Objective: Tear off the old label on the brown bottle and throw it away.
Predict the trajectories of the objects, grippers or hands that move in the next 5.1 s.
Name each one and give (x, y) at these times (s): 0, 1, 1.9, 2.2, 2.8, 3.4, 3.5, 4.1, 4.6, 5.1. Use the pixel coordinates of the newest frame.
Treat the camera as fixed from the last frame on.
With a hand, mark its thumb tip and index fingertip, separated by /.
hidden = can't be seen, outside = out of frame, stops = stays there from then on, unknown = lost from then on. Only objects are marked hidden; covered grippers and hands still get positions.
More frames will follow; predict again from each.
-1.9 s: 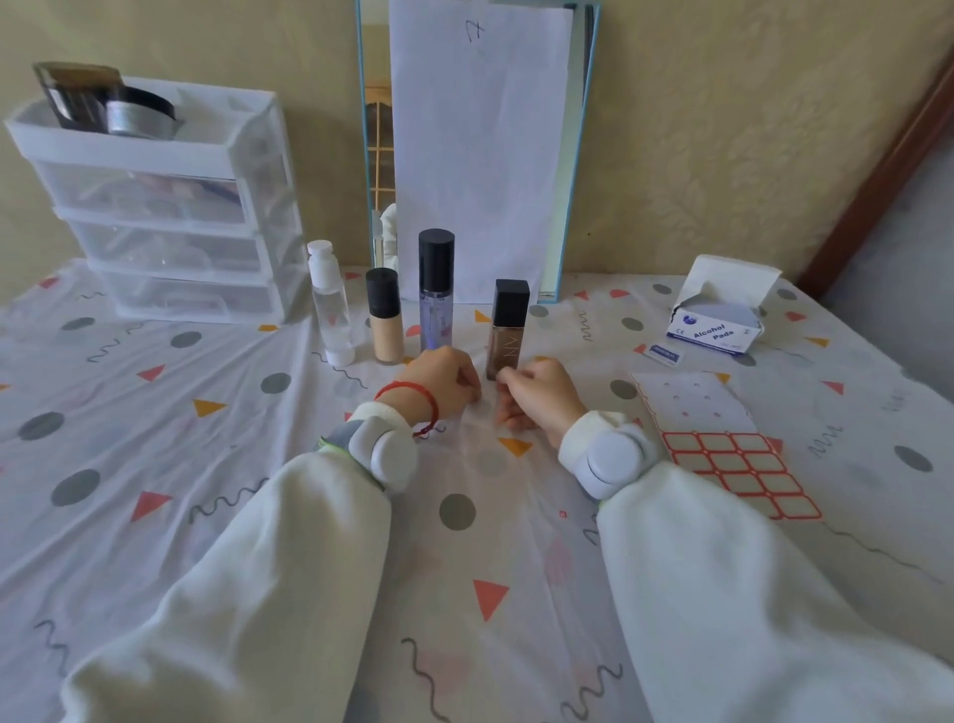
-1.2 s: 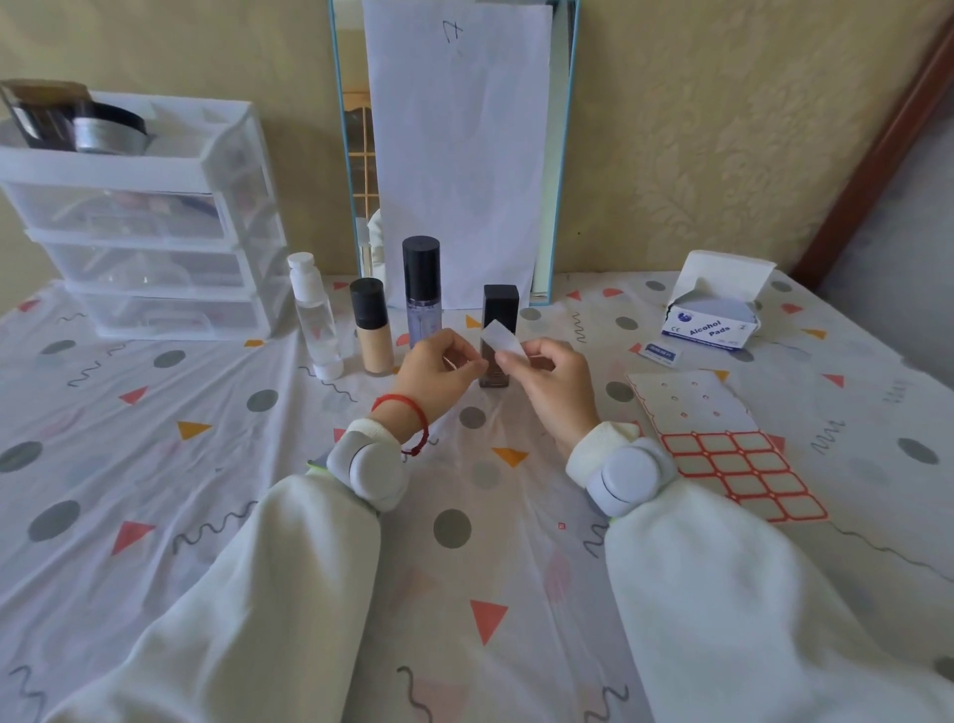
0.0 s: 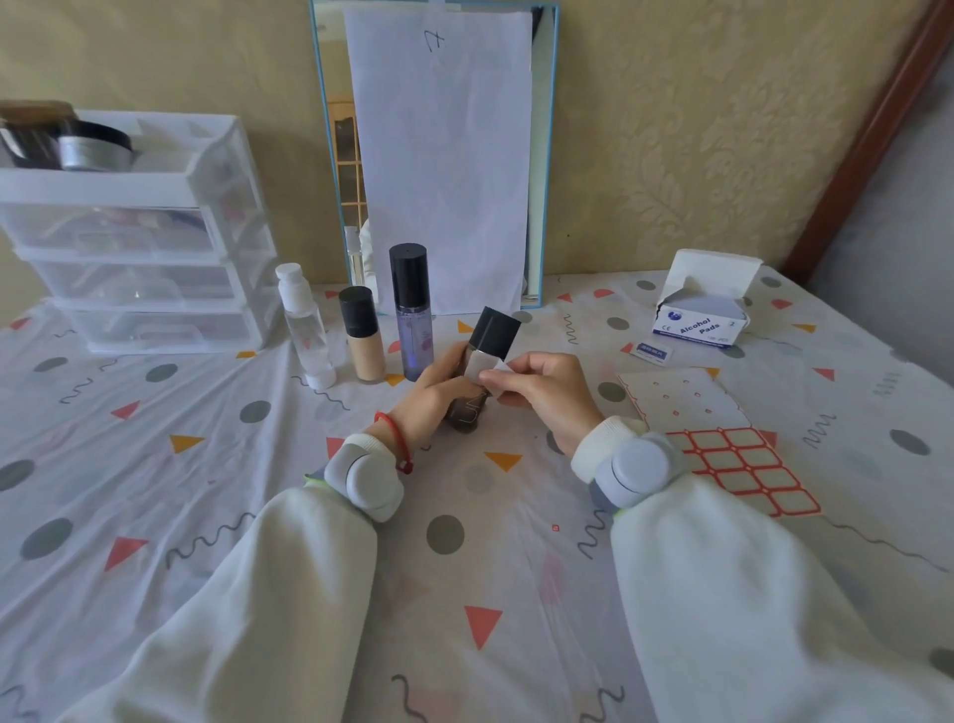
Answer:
brown foundation bottle with square black cap: (481, 368) (473, 367) (476, 366) (476, 366) (496, 347) (490, 346) (488, 346) (501, 354) (493, 342) (489, 340)
thin white alcohol wipe: (486, 367) (479, 378) (471, 369) (471, 369) (488, 349) (497, 342) (489, 343) (486, 350) (480, 350) (493, 340)
left hand: (488, 381)/(493, 362) (484, 370)/(492, 352) (494, 405)/(496, 362) (497, 406)/(494, 370) (487, 374)/(505, 372) (486, 372)/(499, 366) (488, 374)/(495, 365) (499, 390)/(499, 378) (490, 372)/(502, 373) (482, 368)/(504, 366)
right hand: (481, 375)/(488, 381) (482, 365)/(470, 366) (479, 364)/(473, 359) (477, 363)/(471, 364) (497, 344)/(500, 342) (501, 340)/(496, 350) (496, 342)/(491, 344) (491, 350)/(490, 358) (487, 349)/(495, 342) (500, 343)/(496, 343)

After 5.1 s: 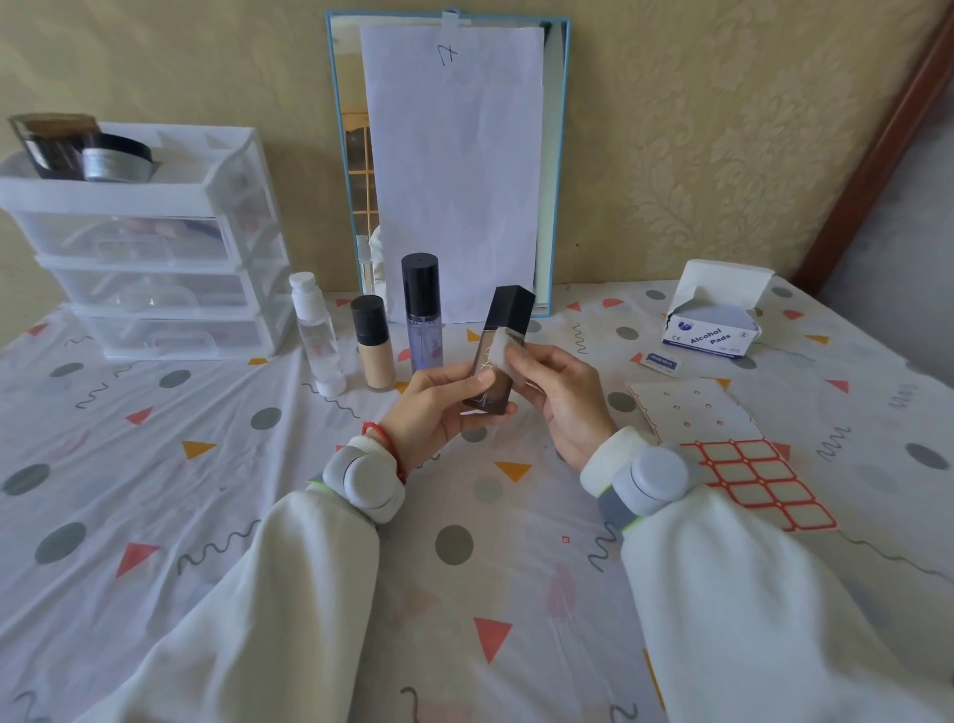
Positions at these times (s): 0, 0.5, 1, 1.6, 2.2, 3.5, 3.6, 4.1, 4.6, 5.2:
brown foundation bottle with square black cap: (499, 349) (485, 357) (475, 353) (477, 357) (475, 322) (484, 327) stops
thin white alcohol wipe: (502, 349) (515, 385) hidden hidden hidden hidden hidden hidden hidden hidden
small alcohol pad wrapper: (662, 362) (662, 362) (662, 362) (662, 362) (662, 362) (660, 357) (665, 357) (627, 346) (502, 386) (478, 379)
left hand: (492, 377)/(514, 375) (499, 385)/(495, 364) (495, 382)/(472, 354) (495, 388)/(477, 357) (477, 375)/(474, 385) (492, 400)/(490, 406) (491, 397)/(491, 403) (489, 392)/(487, 399) (488, 378)/(482, 377) (465, 374)/(462, 375)
right hand: (509, 353)/(505, 352) (510, 369)/(504, 369) (509, 418)/(509, 407) (484, 365)/(484, 352) (482, 336)/(486, 324) (655, 361)/(653, 354) (654, 366)/(655, 373) (636, 335)/(631, 341) (513, 364)/(507, 366) (502, 426)/(508, 405)

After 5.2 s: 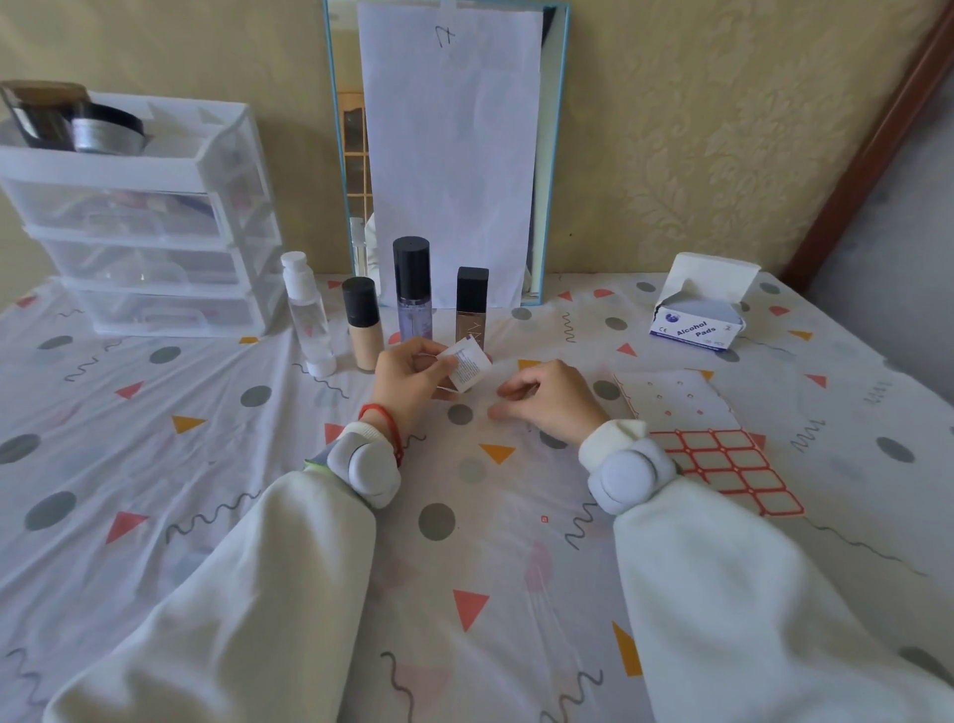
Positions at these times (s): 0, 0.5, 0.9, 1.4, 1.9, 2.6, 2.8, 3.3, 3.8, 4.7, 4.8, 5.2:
thin white alcohol wipe: hidden hidden hidden (499, 362) (484, 362) (486, 379) hidden hidden hidden hidden hidden hidden
small alcohol pad wrapper: (465, 362) (463, 362) (464, 365) (492, 382) (486, 382) (486, 386) (488, 379) (482, 378) (559, 358) outside outside outside
left hand: (453, 358)/(450, 359) (453, 353)/(451, 354) (455, 358)/(453, 357) (475, 379)/(477, 370) (477, 370)/(481, 376) (482, 375)/(482, 377) (477, 372)/(475, 375) (475, 379)/(473, 374) (535, 358)/(531, 358) outside outside outside
right hand: (489, 410)/(496, 390) (491, 411)/(496, 401) (494, 413)/(499, 402) (499, 362)/(513, 349) (483, 372)/(498, 346) (498, 370)/(501, 350) (496, 350)/(506, 338) (488, 372)/(485, 374) (555, 357)/(550, 360) outside outside outside

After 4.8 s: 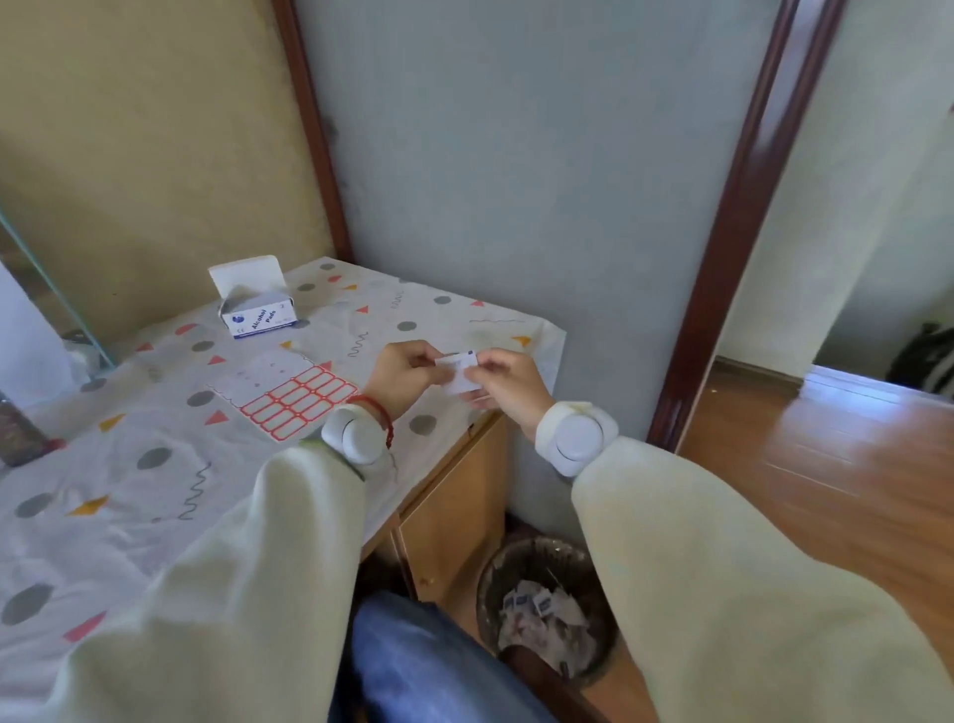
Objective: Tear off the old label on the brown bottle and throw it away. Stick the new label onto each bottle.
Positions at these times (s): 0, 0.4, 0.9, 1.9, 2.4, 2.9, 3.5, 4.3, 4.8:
small alcohol pad wrapper: (459, 371) (521, 442) (563, 535) hidden hidden hidden hidden hidden hidden
sheet of red-bordered labels: (283, 394) (283, 394) (283, 394) (283, 394) (283, 394) (283, 394) (283, 397) (88, 512) (6, 522)
left hand: (448, 376)/(444, 374) (466, 390)/(463, 390) (461, 386)/(459, 387) (455, 376)/(450, 386) (324, 380)/(335, 378) (242, 398)/(238, 392) (237, 402)/(239, 396) (76, 466)/(55, 451) outside
right hand: (466, 372)/(463, 371) (527, 428)/(527, 436) (568, 523)/(571, 523) (531, 403)/(531, 432) (428, 356)/(427, 383) (302, 348)/(316, 372) (287, 367)/(291, 348) (60, 453)/(51, 441) outside

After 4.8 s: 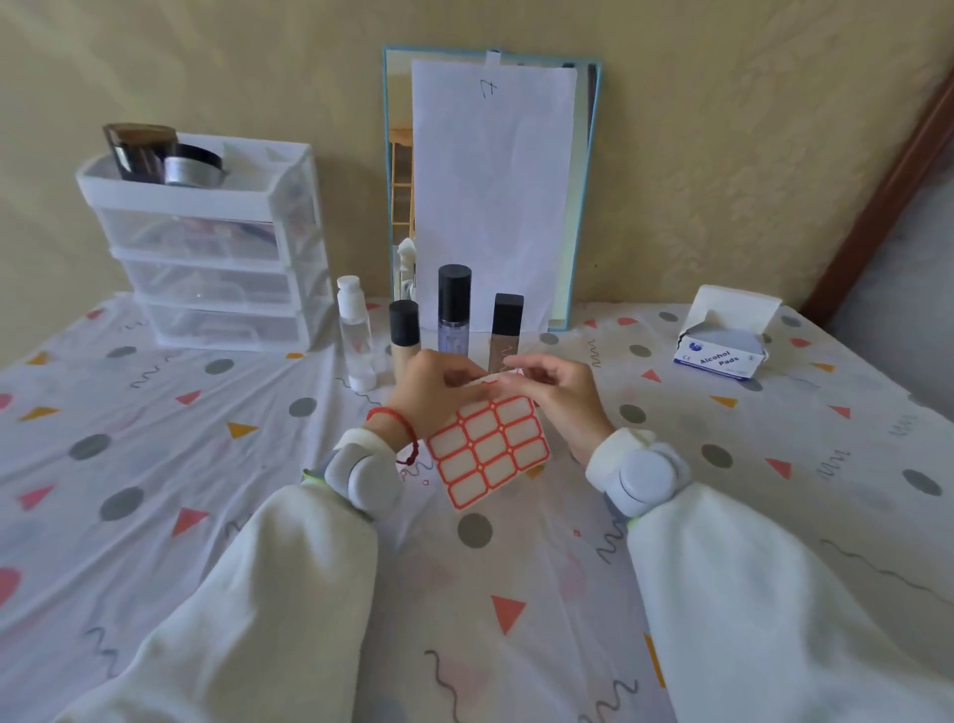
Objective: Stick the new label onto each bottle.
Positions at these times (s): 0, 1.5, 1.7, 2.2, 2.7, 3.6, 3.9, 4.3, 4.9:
brown foundation bottle with square black cap: (505, 334) (505, 334) (505, 334) (505, 334) (505, 334) (505, 334) (505, 339) (511, 329) (494, 372)
sheet of red-bordered labels: (481, 438) (486, 459) (488, 454) (484, 449) (484, 452) (487, 461) (489, 462) (492, 465) (500, 460)
single red-bordered white label: hidden (505, 408) (505, 404) (499, 409) (506, 406) (550, 304) (551, 307) (553, 314) (527, 338)
left hand: (495, 384)/(489, 382) (484, 400)/(491, 409) (482, 398)/(488, 406) (479, 399)/(481, 409) (472, 393)/(478, 402) (487, 413)/(488, 409) (488, 412)/(490, 409) (485, 410)/(487, 411) (500, 404)/(498, 393)
right hand: (502, 371)/(504, 363) (505, 396)/(504, 387) (505, 394)/(508, 383) (505, 401)/(509, 392) (503, 403)/(512, 405) (525, 345)/(551, 315) (499, 360)/(542, 309) (502, 348)/(547, 305) (488, 389)/(529, 343)

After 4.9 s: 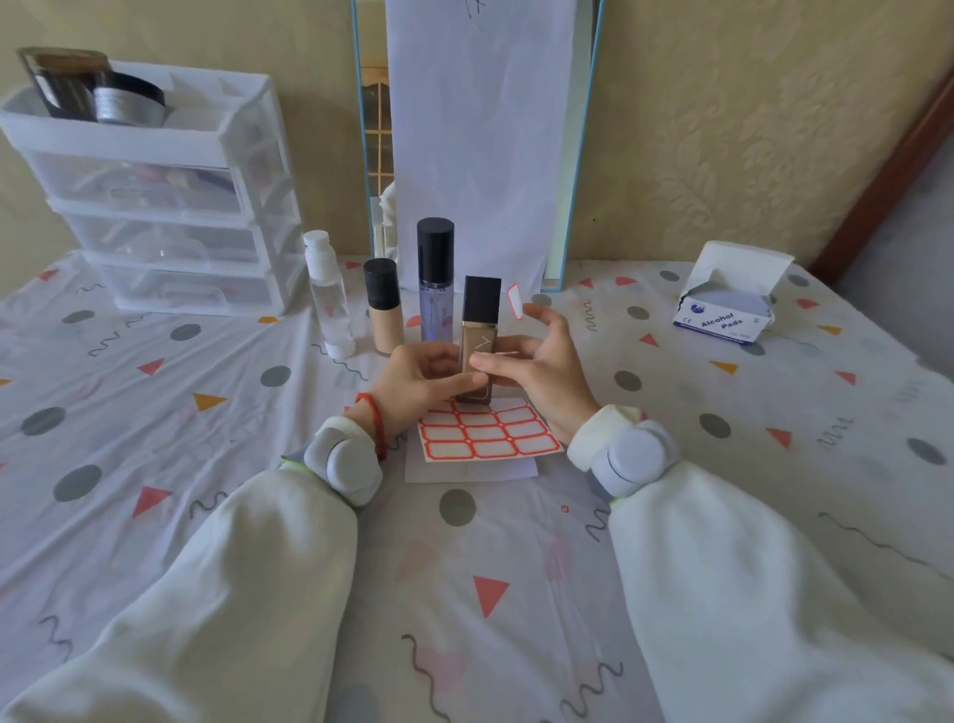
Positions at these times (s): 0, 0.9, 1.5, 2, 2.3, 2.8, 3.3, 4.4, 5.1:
brown foundation bottle with square black cap: (479, 340) (476, 344) (478, 344) (477, 342) (480, 345) (475, 337) (476, 339) (515, 289) (514, 297)
sheet of red-bordered labels: (484, 432) (484, 432) (484, 432) (484, 432) (484, 432) (484, 432) (484, 432) (482, 453) (486, 452)
single red-bordered white label: (516, 301) (484, 354) (486, 352) (484, 349) (486, 352) (475, 344) (476, 346) (518, 301) (516, 310)
left hand: (485, 375)/(484, 361) (480, 373)/(474, 366) (480, 375)/(472, 366) (479, 371)/(474, 364) (478, 373)/(481, 362) (469, 361)/(482, 358) (468, 362)/(481, 357) (479, 402)/(479, 359) (480, 402)/(480, 376)
right hand: (472, 358)/(518, 307) (476, 347)/(497, 352) (479, 343)/(497, 344) (481, 336)/(507, 332) (482, 338)/(496, 330) (497, 338)/(488, 327) (495, 352)/(485, 335) (513, 299)/(517, 288) (541, 328)/(547, 337)

